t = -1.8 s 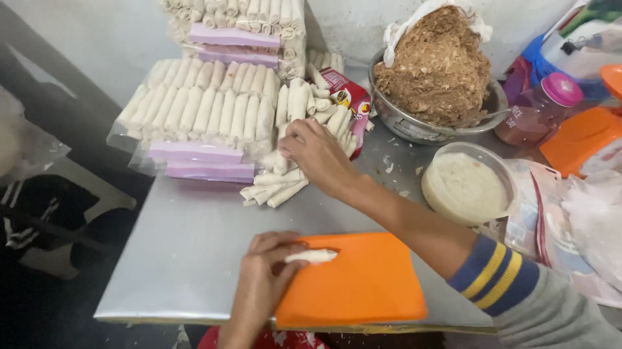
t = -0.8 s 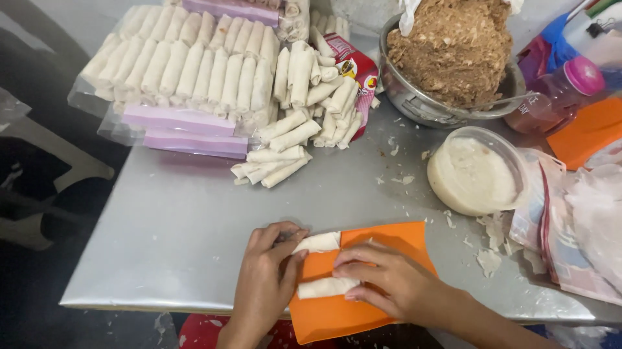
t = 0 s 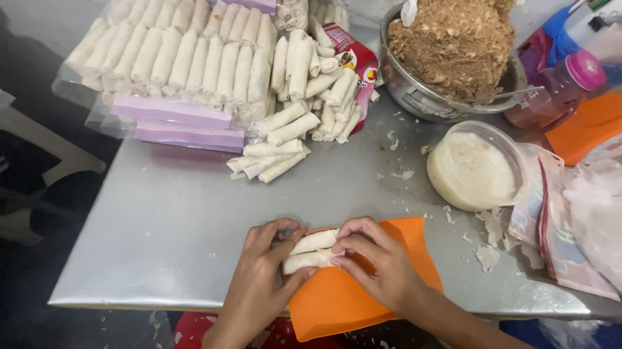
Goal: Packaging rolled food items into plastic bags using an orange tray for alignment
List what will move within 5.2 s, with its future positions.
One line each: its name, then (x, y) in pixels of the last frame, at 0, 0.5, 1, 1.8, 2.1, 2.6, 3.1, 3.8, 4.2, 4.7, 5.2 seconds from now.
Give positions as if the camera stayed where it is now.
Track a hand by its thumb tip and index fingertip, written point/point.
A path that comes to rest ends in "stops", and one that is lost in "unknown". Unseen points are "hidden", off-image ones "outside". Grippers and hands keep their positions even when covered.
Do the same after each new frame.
white spring roll: (314, 240) (316, 240) (330, 242) stops
white spring roll: (311, 260) (318, 258) (334, 260) stops
white spring roll: hidden hidden hidden (328, 198) (339, 235) (336, 278) (338, 273) stops
white spring roll: hidden hidden (322, 182) (367, 215) (380, 268) (343, 297) (342, 290) stops
white spring roll: hidden hidden hidden hidden hidden hidden hidden hidden (350, 187) (355, 167) (375, 216)
left hand: (313, 267)/(307, 227) (313, 260)/(309, 231) (316, 234)/(302, 198) (303, 201)/(309, 190) (305, 253)/(308, 228) (313, 279)/(317, 266) (322, 303)/(314, 270) (296, 213)/(282, 176) (346, 209)/(339, 162) (316, 194)/(333, 152) (366, 223)/(370, 203)
right hand: (336, 257)/(336, 252) (323, 138)/(301, 126) (321, 195)/(323, 180) (380, 206)/(372, 188) (393, 267)/(387, 254) (355, 300)/(357, 293) (342, 252)/(336, 245) (327, 182)/(318, 175) (358, 183)/(353, 170) (375, 155)/(363, 161) (382, 221)/(376, 200)

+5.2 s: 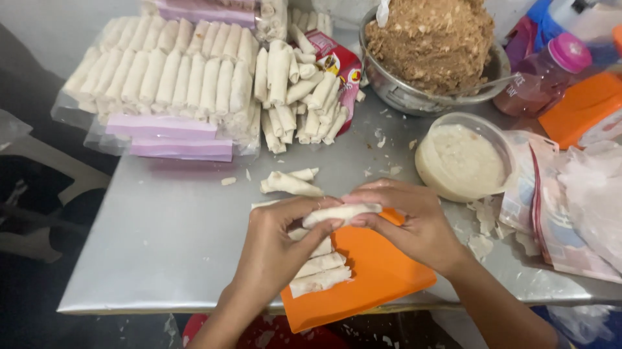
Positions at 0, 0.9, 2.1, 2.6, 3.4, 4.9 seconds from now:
orange tray: (357, 270) (357, 270) (342, 265) (350, 262) stops
white spring roll: (340, 213) (311, 306) (313, 290) (313, 290) (313, 290) (318, 288)
white spring roll: (294, 184) (294, 184) (294, 184) (306, 170) (350, 293) (369, 295)
left hand: (338, 221)/(342, 202) (300, 284)/(307, 277) (323, 316)/(301, 221) (318, 292)/(311, 224) (318, 286)/(310, 224) (298, 288)/(306, 280)
right hand: (354, 219)/(348, 199) (325, 299)/(328, 294) (336, 195)/(320, 186) (308, 172)/(303, 154) (356, 301)/(356, 283) (389, 296)/(384, 296)

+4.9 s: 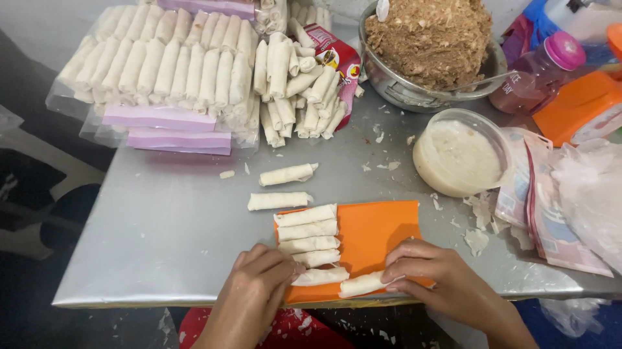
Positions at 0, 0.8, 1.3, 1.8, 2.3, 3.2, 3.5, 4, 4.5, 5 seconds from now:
orange tray: (350, 252) (350, 252) (350, 252) (350, 252) (342, 256) (323, 261) (310, 262) (310, 262) (311, 258) (310, 256)
white spring roll: (306, 215) (306, 215) (304, 211) (238, 224) stops
white spring roll: (308, 231) (308, 231) (306, 227) (239, 236) stops
white spring roll: (314, 258) (314, 258) (309, 259) (298, 263) stops
white spring roll: (320, 276) (315, 274) (309, 275) (266, 267) stops
white spring roll: (369, 283) (318, 290) (309, 292) (274, 300) stops
white spring roll: (279, 201) (279, 201) (279, 201) (279, 201) (285, 184) (321, 216) (310, 219) (316, 212) stops
white spring roll: (288, 174) (288, 174) (288, 174) (288, 174) (288, 174) (288, 174) (288, 174) (312, 204) (337, 278) (316, 226)
left hand: (299, 277)/(307, 269) (265, 229)/(267, 191) (267, 217)/(280, 184) (296, 228)/(302, 204) (280, 233)/(290, 214) (288, 231)/(300, 211) (297, 233)/(301, 214) (288, 230)/(292, 241) (289, 223)/(297, 220) (303, 229)/(303, 214)
right hand: (390, 284)/(385, 285) (356, 232)/(327, 208) (341, 223)/(324, 192) (317, 222)/(304, 199) (294, 189)/(284, 183) (326, 218)/(319, 206) (309, 215)/(308, 217) (325, 206)/(318, 200) (346, 276)/(347, 277) (324, 229)/(320, 221)

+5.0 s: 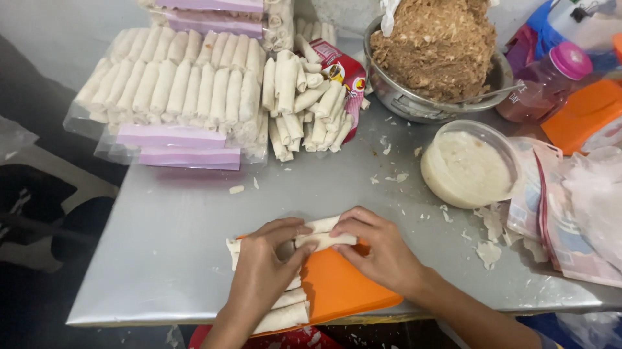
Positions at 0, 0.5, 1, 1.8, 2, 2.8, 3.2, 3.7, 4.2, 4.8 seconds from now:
white spring roll: hidden (346, 109) (351, 243) (335, 251) stops
white spring roll: hidden hidden (335, 102) (362, 128) (361, 186) (349, 273) (342, 276) (339, 265) stops
white spring roll: hidden hidden hidden hidden hidden (345, 155) (379, 223) (350, 284) (345, 279) (345, 279)
white spring roll: hidden hidden hidden hidden hidden hidden hidden hidden (344, 165) (373, 246)
white spring roll: hidden hidden hidden hidden hidden (338, 143) (346, 154) stops
left hand: (313, 243)/(312, 229) (311, 247)/(311, 234) (310, 249)/(311, 239) (320, 263)/(313, 235) (336, 254)/(319, 213) (323, 282)/(325, 272) (335, 296)/(321, 279) (326, 272)/(320, 267) (331, 292)/(320, 269) (333, 293)/(318, 272)
right hand: (334, 244)/(329, 236) (326, 112)/(341, 122) (371, 245)/(362, 232) (347, 144)/(355, 118) (351, 208)/(355, 182) (357, 169)/(368, 154) (385, 237)/(377, 196) (358, 290)/(354, 276) (336, 175)/(330, 142) (382, 256)/(372, 239)

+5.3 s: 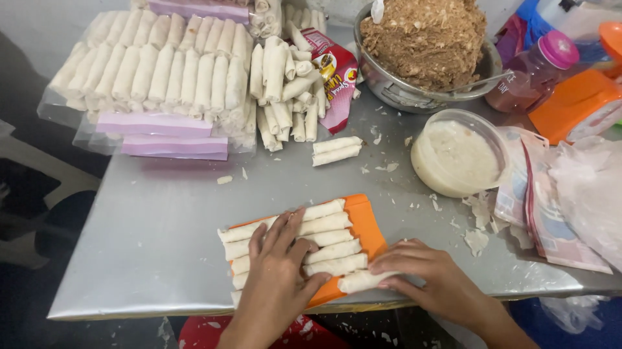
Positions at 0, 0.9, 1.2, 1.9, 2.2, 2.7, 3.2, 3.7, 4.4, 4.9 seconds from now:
orange tray: (309, 255) (309, 255) (337, 248) (353, 248) stops
white spring roll: (245, 231) (245, 231) (303, 213) (305, 214) (305, 214) (305, 214) (305, 214) hidden hidden hidden
white spring roll: (243, 249) (243, 249) (309, 227) (305, 229) (305, 229) (305, 229) (305, 229) (305, 229) hidden hidden
white spring roll: (243, 265) (243, 265) (313, 243) (308, 245) (308, 245) (308, 245) (308, 245) (308, 245) (308, 245) hidden
white spring roll: (239, 279) (239, 279) (315, 257) (310, 258) stops
white spring roll: (238, 295) (238, 295) (321, 271) (314, 272) stops
white spring roll: (282, 302) (282, 302) (322, 289) (316, 288) stops
white spring roll: (319, 209) (319, 209) (355, 201) stops
white spring roll: (324, 224) (324, 224) (359, 214) stops
white spring roll: (327, 238) (327, 238) (363, 227) stops
white spring roll: (332, 251) (332, 251) (366, 241) stops
white spring roll: (336, 266) (336, 266) (370, 256) stops
white spring roll: (369, 279) (350, 280) (379, 274) stops
white spring roll: (337, 144) (337, 144) (337, 144) (339, 144) (335, 154) (329, 173) (306, 191) (299, 216) (299, 213) (294, 215)
white spring roll: (336, 155) (336, 155) (336, 155) (341, 154) (342, 163) (333, 189) (331, 187) (375, 240) (309, 231) (304, 230)
left hand: (328, 276)/(312, 257) (247, 229)/(239, 196) (278, 221)/(271, 188) (328, 160)/(320, 144) (316, 170)/(319, 135) (309, 182)/(313, 167) (293, 208)/(290, 194) (280, 229)/(281, 222) (275, 223)/(288, 211) (296, 238)/(294, 212)
right hand: (378, 287)/(371, 275) (386, 208)/(356, 183) (405, 203)/(375, 179) (377, 220)/(364, 191) (347, 148)/(335, 145) (378, 145)/(374, 150) (340, 180)/(330, 179) (387, 223)/(360, 235) (316, 237)/(315, 221) (313, 234)/(313, 224)

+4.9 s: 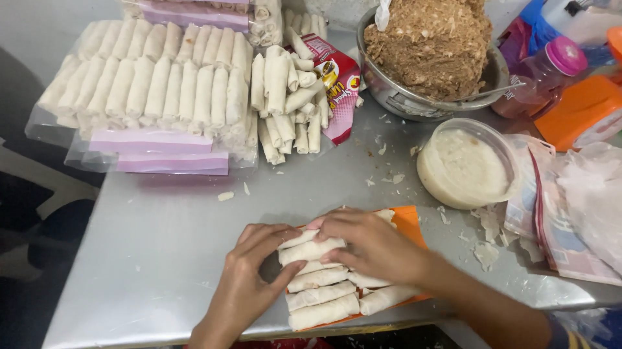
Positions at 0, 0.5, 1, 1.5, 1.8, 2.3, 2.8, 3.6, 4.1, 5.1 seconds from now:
white spring roll: (277, 85) (277, 85) (276, 75) (287, 101) (329, 275) (323, 270) (316, 268) stops
white spring roll: (314, 134) (315, 133) (344, 169) (330, 186) (318, 179) (330, 179) (324, 293) (325, 284) stops
white spring roll: hidden (302, 137) (326, 146) (330, 150) (330, 150) (330, 150) (330, 150) (336, 164) (320, 301) (328, 296)
white spring roll: hidden hidden hidden hidden hidden hidden (331, 104) (331, 104) (331, 104) (347, 87)
left hand: (304, 262)/(302, 234) (305, 259)/(302, 236) (294, 121)/(285, 79) (278, 130)/(272, 119) (307, 288)/(324, 256) (317, 286)/(307, 261) (309, 280)/(307, 262) (309, 298)/(301, 269) (323, 320)/(309, 274) (312, 314)/(302, 269)
right hand: (322, 256)/(322, 245) (311, 130)/(324, 109) (355, 163)/(328, 158) (343, 184)/(333, 172) (337, 175)/(331, 178) (345, 182)/(336, 166) (347, 293)/(342, 287) (338, 178)/(337, 150) (334, 307)/(334, 295) (359, 73)/(348, 73)

